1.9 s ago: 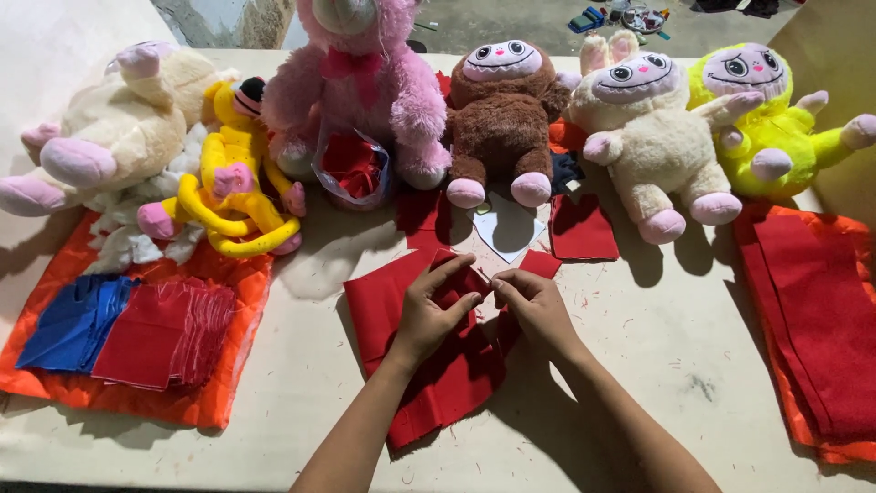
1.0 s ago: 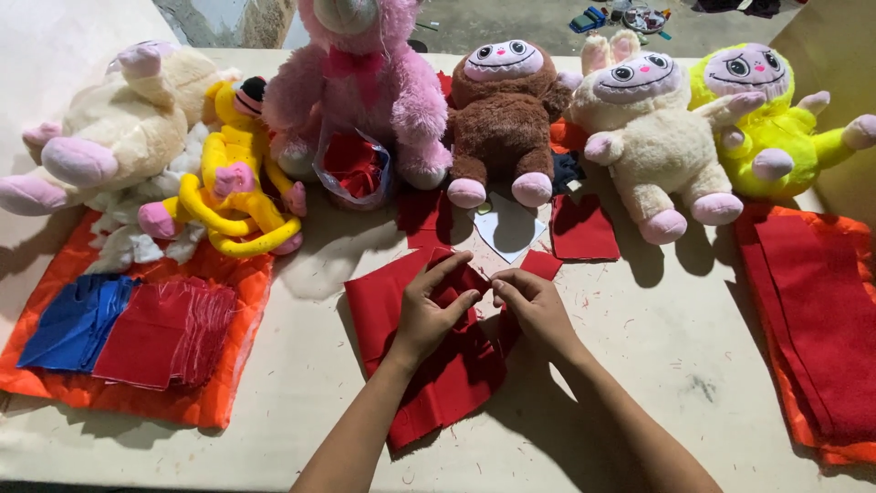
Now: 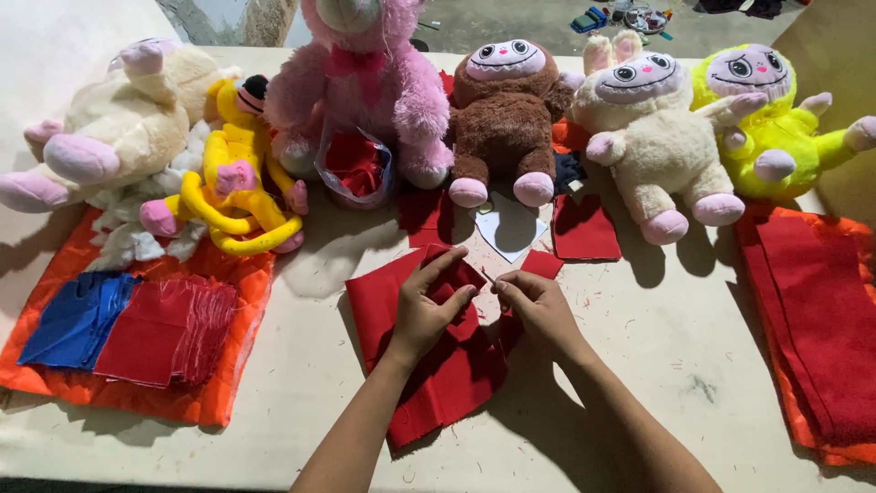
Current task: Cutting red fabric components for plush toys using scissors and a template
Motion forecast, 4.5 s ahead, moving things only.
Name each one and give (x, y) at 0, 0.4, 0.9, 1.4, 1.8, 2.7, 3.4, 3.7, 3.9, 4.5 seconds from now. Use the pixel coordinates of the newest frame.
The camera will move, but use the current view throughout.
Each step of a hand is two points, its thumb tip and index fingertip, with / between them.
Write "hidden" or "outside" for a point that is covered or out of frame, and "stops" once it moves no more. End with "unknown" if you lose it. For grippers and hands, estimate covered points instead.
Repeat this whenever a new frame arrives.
small red fabric piece: (456, 277) (463, 281) (462, 281) (465, 277) (473, 258) (471, 268) (468, 282) (464, 277) (464, 272) (468, 248)
black thread snips: (490, 279) (490, 280) (491, 281) (501, 261) (491, 234) (519, 240) (507, 237) (508, 240) (507, 236) (524, 224)
left hand: (476, 290)/(464, 249) (484, 298)/(476, 252) (483, 298)/(475, 250) (483, 294)/(471, 246) (444, 232)/(428, 196) (466, 263)/(464, 262) (479, 264)/(467, 223) (474, 259)/(463, 253) (451, 234)/(452, 254) (467, 256)/(468, 227)
right hand: (499, 282)/(488, 286) (498, 284)/(486, 284) (500, 282)/(489, 281) (505, 270)/(495, 264) (485, 246)/(478, 240) (500, 258)/(501, 255) (478, 245)/(485, 247) (479, 250)/(487, 254) (485, 247)/(492, 255) (499, 232)/(498, 238)

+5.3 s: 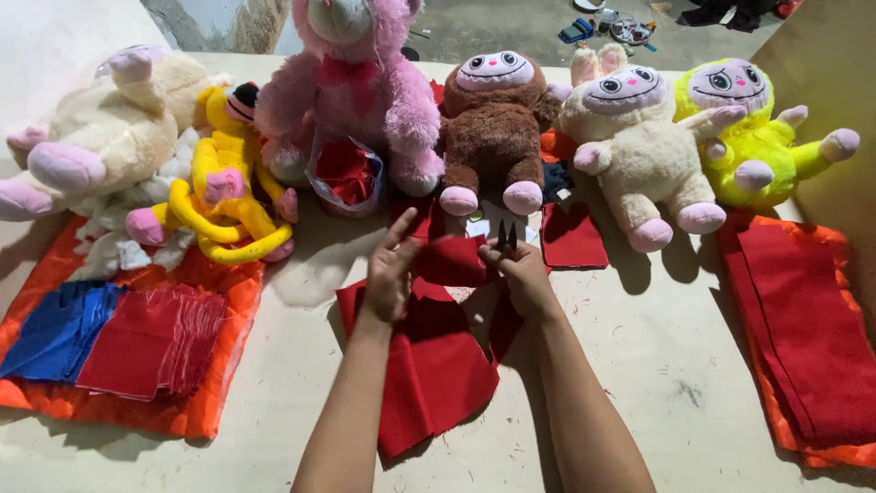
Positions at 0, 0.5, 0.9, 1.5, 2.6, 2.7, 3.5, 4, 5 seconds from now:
small red fabric piece: (452, 260) (446, 312) (443, 314) (448, 318) (452, 299) stops
black thread snips: (506, 241) (483, 253) (479, 255) (485, 253) (504, 258) (497, 257) (491, 279) (488, 275) (483, 279)
left hand: (421, 239)/(412, 206) (458, 296)/(457, 286) (459, 294)/(463, 292) (462, 293)/(463, 299) (464, 285)/(461, 282) (467, 284)/(464, 282) (462, 281)/(461, 273) stops
right hand: (482, 249)/(485, 245) (463, 263)/(463, 265) (459, 267)/(458, 268) (462, 266)/(462, 264) (485, 267)/(483, 265) (486, 265)/(481, 271) (489, 278)/(482, 290) (491, 278)/(485, 289) (485, 279)/(478, 294)

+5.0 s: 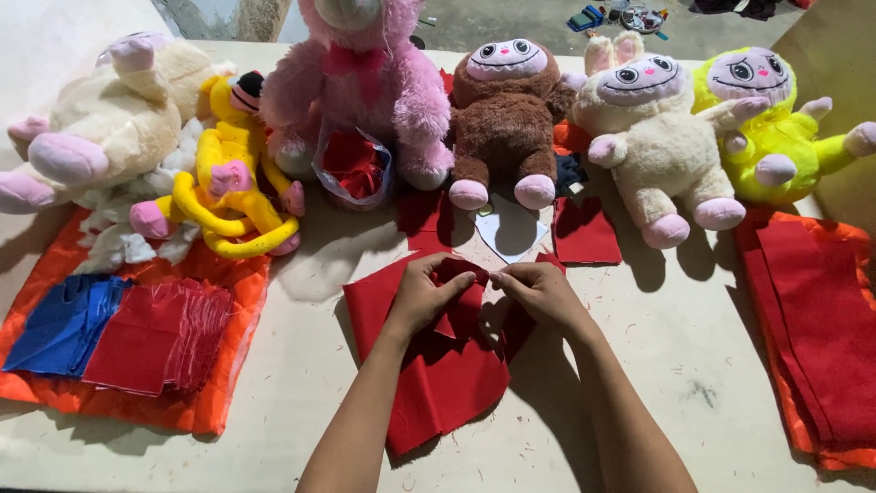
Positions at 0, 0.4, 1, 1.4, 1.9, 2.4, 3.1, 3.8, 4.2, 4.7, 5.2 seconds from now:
small red fabric piece: (460, 297) (459, 297) (459, 299) (460, 300) (459, 300) (457, 298) (459, 302) (462, 310) (489, 238) (452, 244) (447, 241)
black thread snips: (494, 275) (496, 274) (496, 276) (501, 269) (497, 274) (494, 274) (491, 279) (492, 281) (543, 250) (492, 255) (471, 269)
left hand: (476, 276)/(474, 267) (474, 276)/(472, 265) (475, 278)/(473, 265) (475, 279)/(473, 267) (477, 278)/(475, 266) (475, 277)/(471, 267) (477, 282)/(475, 271) (475, 298)/(469, 244) (414, 244)/(427, 205) (452, 262)/(435, 223) (452, 260)/(428, 219)
right hand: (496, 275)/(489, 290) (499, 274)/(490, 289) (497, 278)/(491, 295) (506, 268)/(500, 289) (500, 271)/(495, 291) (499, 272)/(496, 300) (491, 275)/(488, 294) (487, 283)/(482, 277) (513, 250)/(521, 262) (497, 253)/(480, 270) (478, 270)/(465, 277)

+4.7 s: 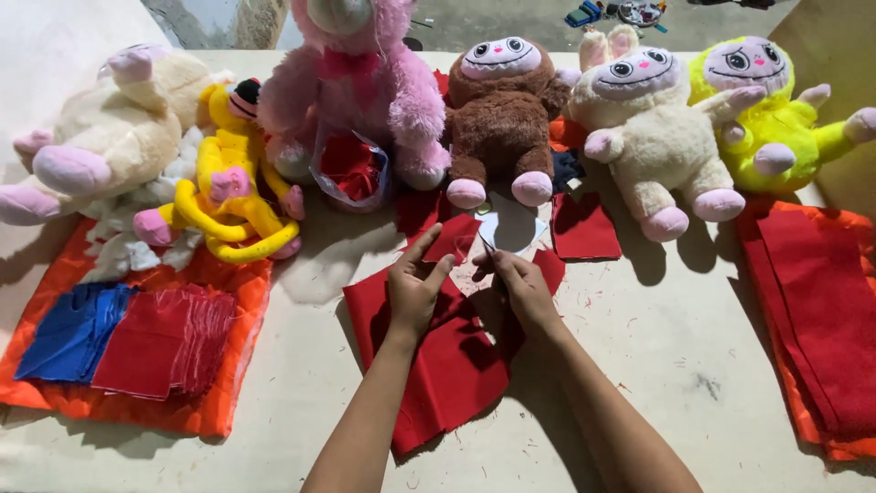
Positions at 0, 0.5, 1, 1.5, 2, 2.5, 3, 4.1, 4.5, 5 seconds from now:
black thread snips: (490, 252) (470, 267) (470, 264) (476, 266) (475, 265) (477, 267) (476, 268) (483, 263) stops
left hand: (451, 261)/(433, 223) (450, 259)/(426, 218) (456, 260)/(425, 216) (467, 269)/(436, 223) (461, 264)/(426, 216) (470, 269)/(435, 217) (470, 271)/(432, 217) (478, 273)/(437, 219) (464, 262)/(446, 229) (473, 269)/(446, 230)
right hand: (495, 250)/(479, 268) (477, 268)/(464, 275) (481, 269)/(468, 276) (483, 267)/(473, 276) stops

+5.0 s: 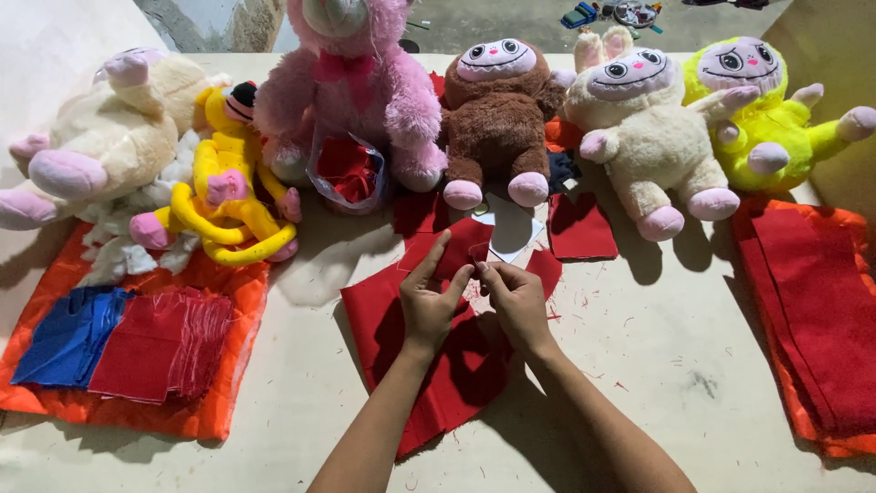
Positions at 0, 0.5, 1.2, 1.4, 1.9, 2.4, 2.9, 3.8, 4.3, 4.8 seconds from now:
small red fabric piece: (463, 246) (465, 249) (459, 252) (456, 255) (447, 255) (450, 252) (455, 253) (461, 258) stops
left hand: (470, 269)/(443, 231) (475, 272)/(444, 233) (445, 264)/(439, 231) (438, 252)/(444, 231) (453, 263)/(442, 234) (454, 266)/(443, 231) (459, 269)/(447, 233) (468, 279)/(456, 235) (465, 272)/(463, 245) (462, 273)/(462, 244)
right hand: (483, 265)/(472, 272) (487, 262)/(477, 271) (492, 265)/(479, 244) (481, 269)/(463, 259) (484, 275)/(472, 278) (482, 276)/(471, 287) (485, 281)/(476, 288) stops

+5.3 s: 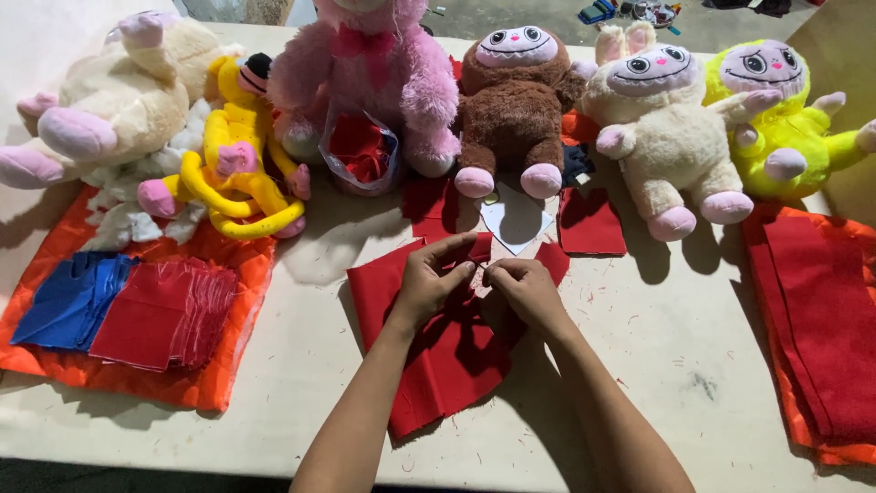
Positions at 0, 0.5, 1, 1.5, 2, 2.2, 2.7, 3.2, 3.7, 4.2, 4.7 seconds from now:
small red fabric piece: (468, 249) (469, 250) (471, 251) (475, 262) (477, 263) (445, 238) (464, 243) (460, 237) (456, 232) (477, 237) (478, 239)
black thread snips: (485, 267) (483, 268) (482, 269) (483, 280) (485, 283) (500, 269) (493, 251) (510, 238) (526, 224) (522, 233) (528, 230)
left hand: (474, 264)/(472, 231) (475, 267)/(472, 229) (474, 270)/(471, 230) (474, 284)/(480, 243) (477, 298)/(482, 248) (457, 263)/(448, 214) (482, 277)/(470, 225) (474, 276)/(467, 288) (442, 241)/(446, 217) (448, 245)/(465, 220) (469, 265)/(470, 227)
right hand: (487, 270)/(480, 279) (487, 270)/(481, 281) (485, 269)/(480, 283) (485, 275)/(489, 295) (492, 283)/(491, 301) (489, 273)/(481, 272) (475, 260)/(476, 256) (381, 131)/(373, 134) (508, 218)/(489, 231) (493, 246)/(493, 244) (505, 241)/(503, 240)

